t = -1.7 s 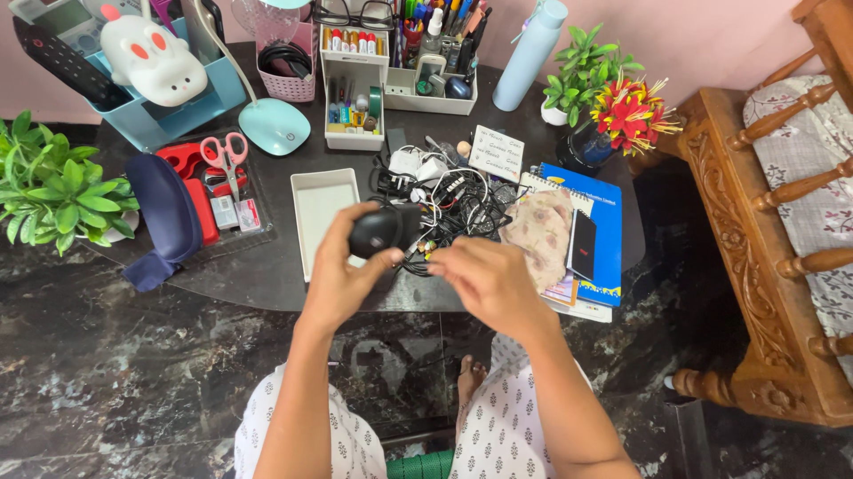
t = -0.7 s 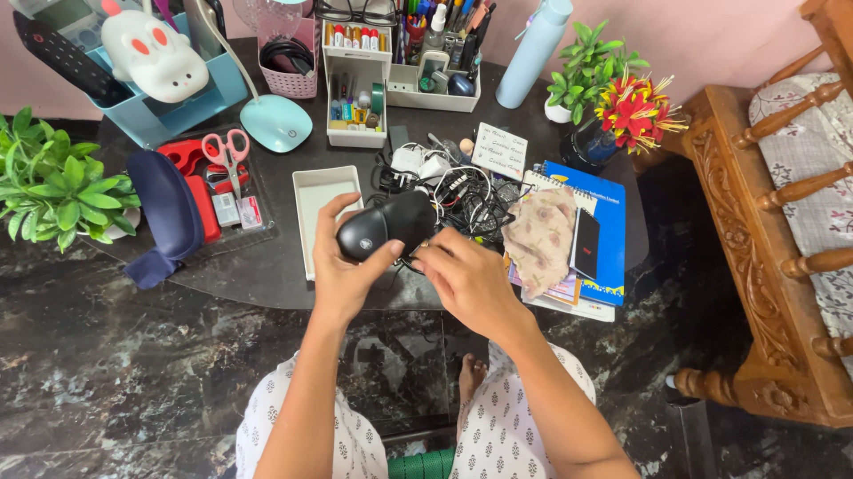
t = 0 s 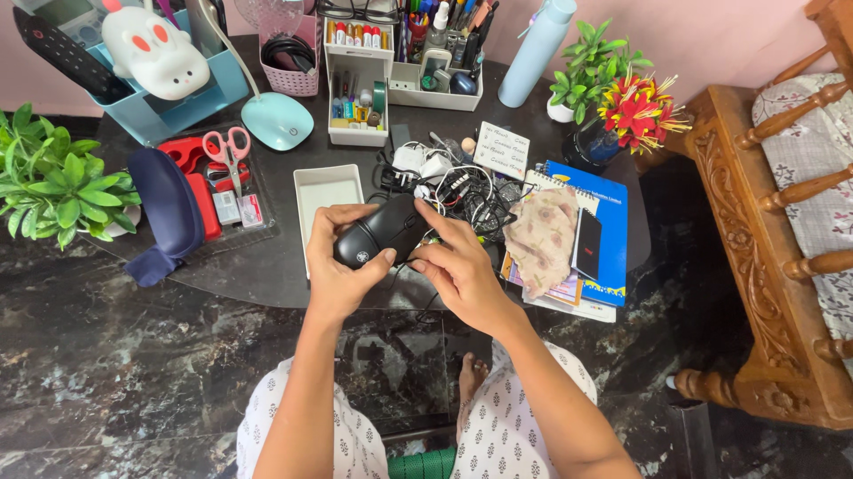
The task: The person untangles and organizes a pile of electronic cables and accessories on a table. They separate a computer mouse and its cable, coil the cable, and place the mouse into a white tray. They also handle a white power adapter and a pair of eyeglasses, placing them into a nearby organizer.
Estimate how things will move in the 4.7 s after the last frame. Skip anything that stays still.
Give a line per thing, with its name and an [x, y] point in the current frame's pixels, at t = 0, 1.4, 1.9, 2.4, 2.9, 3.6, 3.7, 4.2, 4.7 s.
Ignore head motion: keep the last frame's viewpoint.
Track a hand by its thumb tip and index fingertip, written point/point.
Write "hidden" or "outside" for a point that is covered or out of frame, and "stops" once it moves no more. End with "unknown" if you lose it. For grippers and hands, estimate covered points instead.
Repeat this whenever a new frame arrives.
black wired mouse: [381, 233] [399, 231] [424, 275] [451, 292] [470, 280] [401, 189] [407, 200] [430, 255] [373, 180]
left hand: [392, 251]/[363, 216] [426, 264]/[369, 211] [439, 314]/[425, 248] [449, 331]/[453, 256] [454, 283]/[455, 248] [414, 204]/[390, 168] [419, 217]/[402, 175] [422, 285]/[432, 242] [357, 193]/[342, 177]
right hand: [416, 266]/[416, 258] [436, 268]/[442, 260] [443, 277]/[467, 264] [460, 249]/[468, 257] [465, 235]/[468, 241] [425, 240]/[430, 232] [428, 242]/[435, 235] [437, 267]/[456, 243] [410, 273]/[423, 270]

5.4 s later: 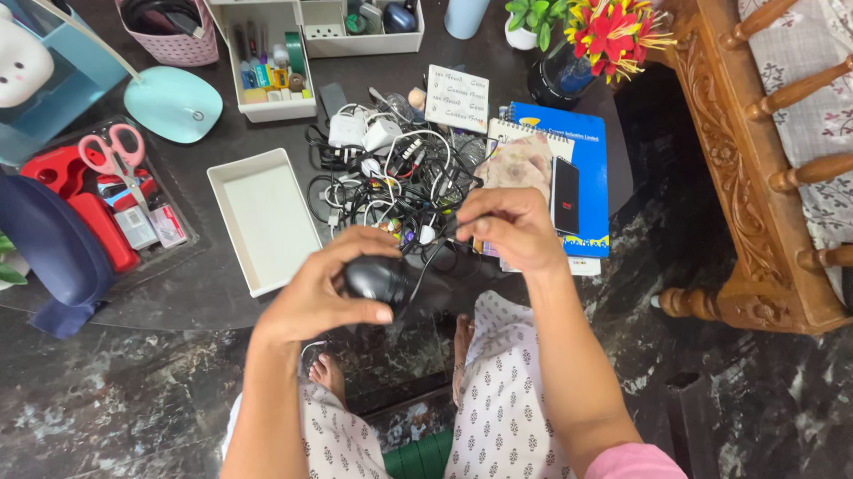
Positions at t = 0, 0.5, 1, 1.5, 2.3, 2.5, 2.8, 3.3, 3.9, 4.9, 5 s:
black wired mouse: [393, 281] [264, 181] [388, 281] [305, 213] [243, 208] [243, 199] [244, 198] [242, 201] [229, 202] stops
white power adapter: [346, 129] [346, 129] [346, 129] [346, 129] [346, 129] [346, 129] [346, 129] [346, 129] [333, 137] [253, 207] [254, 209]
white rectangular tray: [265, 221] [265, 221] [265, 221] [265, 221] [254, 227] [249, 222] [243, 220] stops
left hand: [393, 321]/[399, 257] [277, 203]/[223, 185] [377, 321]/[379, 255] [317, 223]/[277, 200] [185, 226]/[198, 224] [182, 228]/[221, 229] [173, 223]/[217, 223] [172, 221]/[208, 218] [159, 218]/[192, 211] [184, 213]/[223, 222] [194, 216]/[219, 223]
right hand: [476, 227]/[465, 218] [374, 277]/[373, 277] [423, 227]/[421, 229] [367, 262]/[359, 242] [238, 229]/[258, 179] [242, 210]/[261, 173] [251, 215]/[271, 180] [244, 225]/[280, 187] [342, 159]/[332, 124] [273, 222]/[250, 197] [277, 222]/[257, 196]

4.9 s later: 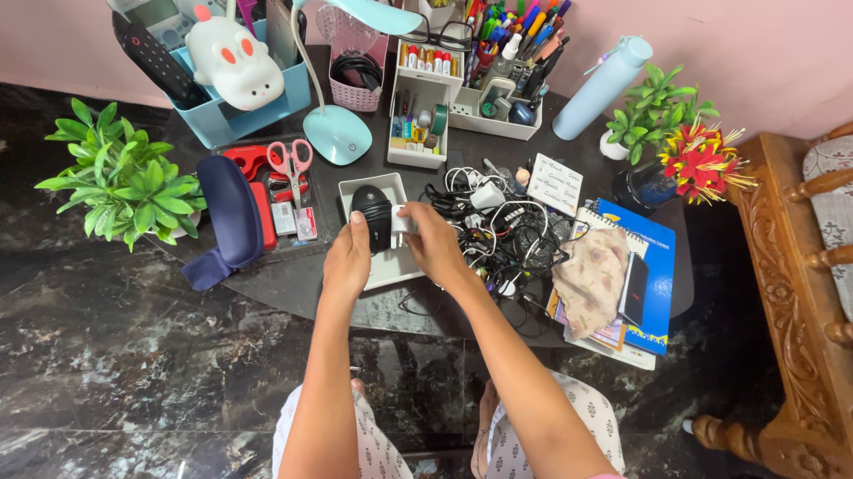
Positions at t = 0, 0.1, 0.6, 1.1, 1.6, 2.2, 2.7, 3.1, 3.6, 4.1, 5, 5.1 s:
white power adapter: [401, 221] [406, 222] [446, 319] [458, 301] [467, 303] [468, 305] [427, 179] [433, 177] [412, 188] [379, 173] [394, 166] [398, 164]
white power adapter: [486, 197] [486, 197] [486, 197] [486, 197] [484, 195] [531, 211] [516, 90] outside [418, 162] [371, 151] [443, 59] [446, 35]
left hand: [356, 211]/[364, 228] [358, 215]/[360, 228] [359, 260]/[346, 243] [364, 243]/[346, 236] [468, 318]/[466, 298] [461, 324]/[465, 277] [442, 194]/[419, 170] [449, 191]/[434, 159] [401, 165]/[415, 161] [349, 155]/[377, 145] [390, 155]/[403, 145] [380, 152]/[399, 143]
right hand: [407, 237]/[404, 212] [414, 238]/[414, 213] [453, 330]/[454, 305] [482, 267]/[482, 261] [497, 205]/[492, 185] [541, 223]/[541, 196] [519, 110]/[528, 81] [488, 6]/outside [450, 76]/[447, 67] [470, 73]/[470, 66] [443, 65]/[440, 44] [445, 33]/[449, 12]

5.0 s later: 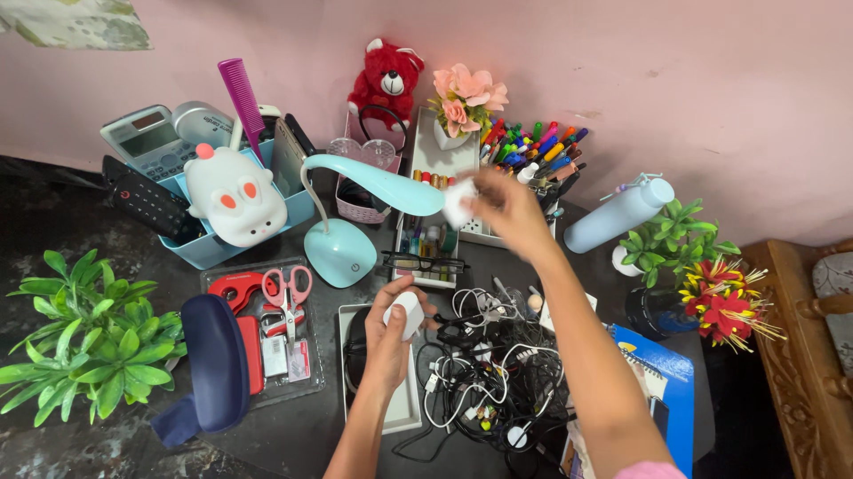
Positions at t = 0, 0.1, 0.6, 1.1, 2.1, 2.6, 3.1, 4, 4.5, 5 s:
white power adapter: [404, 314] [408, 314] [407, 310] [406, 306] [472, 154] [469, 171] [470, 169] hidden hidden hidden
white power adapter: [461, 202] [464, 175] [437, 153] [430, 148] stops
left hand: [400, 309]/[413, 283] [390, 307]/[410, 282] [399, 299]/[406, 285] [384, 294]/[403, 282] [360, 301]/[404, 268] [362, 301]/[405, 270] [359, 300]/[403, 268] [351, 303]/[395, 268] stops
right hand: [461, 212]/[458, 187] [465, 176]/[469, 154] [433, 152]/[455, 141] [417, 152]/[437, 140] [480, 169]/[475, 141] [486, 165]/[465, 161] [481, 179]/[464, 161] [468, 150]/[468, 139] [453, 143]/[463, 134] [457, 145]/[466, 139]

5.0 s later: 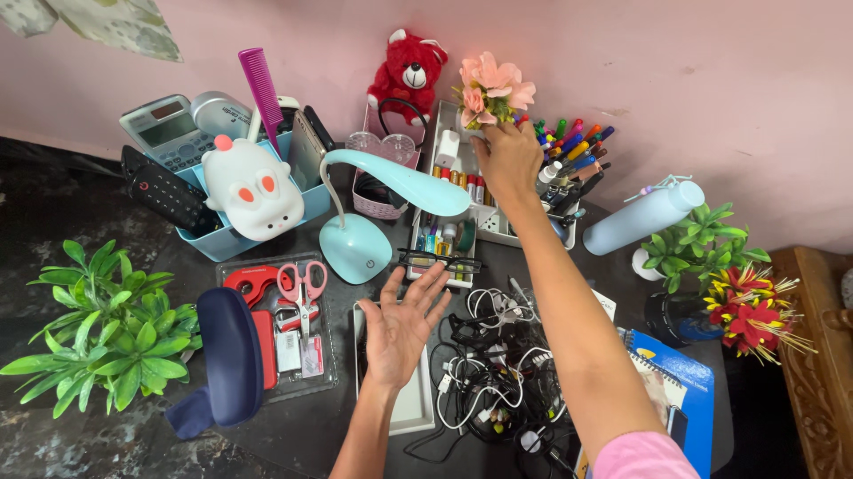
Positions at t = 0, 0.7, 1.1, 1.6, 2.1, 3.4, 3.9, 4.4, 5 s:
white power adapter: hidden [491, 162] [491, 162] [491, 162] [491, 162] [474, 155] [468, 156] [475, 161] [466, 155]
black-framed eyeglasses: [440, 261] [440, 265] [483, 143] [477, 139] [487, 135] [450, 275] stops
left hand: [360, 301]/[406, 266] [329, 305]/[363, 273] [331, 306]/[367, 273] [330, 305]/[369, 273] [338, 300]/[369, 270] [415, 293]/[422, 276] unknown
right hand: [476, 142]/[485, 136] [472, 268]/[461, 258] [515, 150]/[513, 134] [505, 138]/[502, 124] [516, 138]/[518, 127] [468, 167]/[467, 137] [475, 165]/[474, 152] [473, 164]/[474, 153] [463, 172]/[463, 152]

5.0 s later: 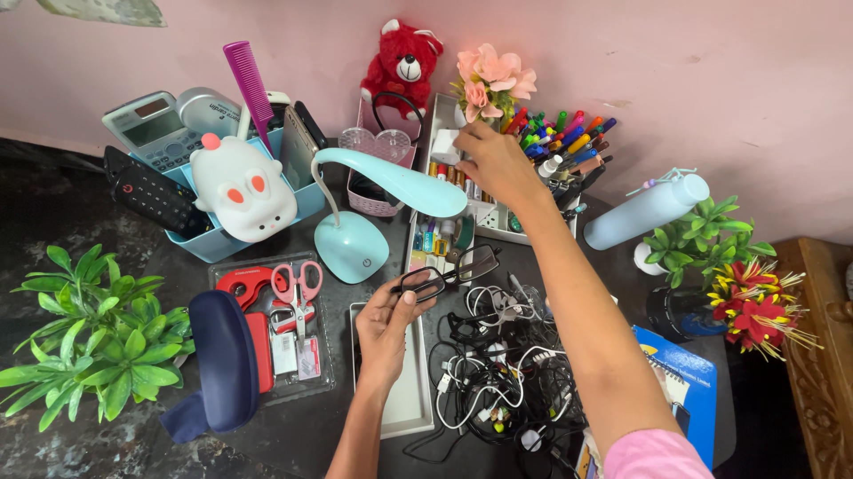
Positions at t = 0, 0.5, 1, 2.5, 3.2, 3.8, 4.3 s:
white power adapter: [462, 150] [469, 157] [481, 155] stops
black-framed eyeglasses: [446, 274] [445, 274] [475, 174] [474, 130] stops
dark gray card reader with cable: hidden hidden hidden [483, 276] [503, 268] outside outside
left hand: [410, 292]/[417, 275] [407, 294]/[404, 279] [409, 298]/[393, 273] [351, 337]/[365, 334] [349, 340]/[361, 334] [520, 417]/[528, 396] [484, 472]/[488, 464]
right hand: [459, 168]/[460, 148] [474, 164]/[454, 150] [520, 179]/[513, 165] [541, 315]/[537, 305] [491, 283]/[510, 271] outside/[632, 434] outside/[754, 462]

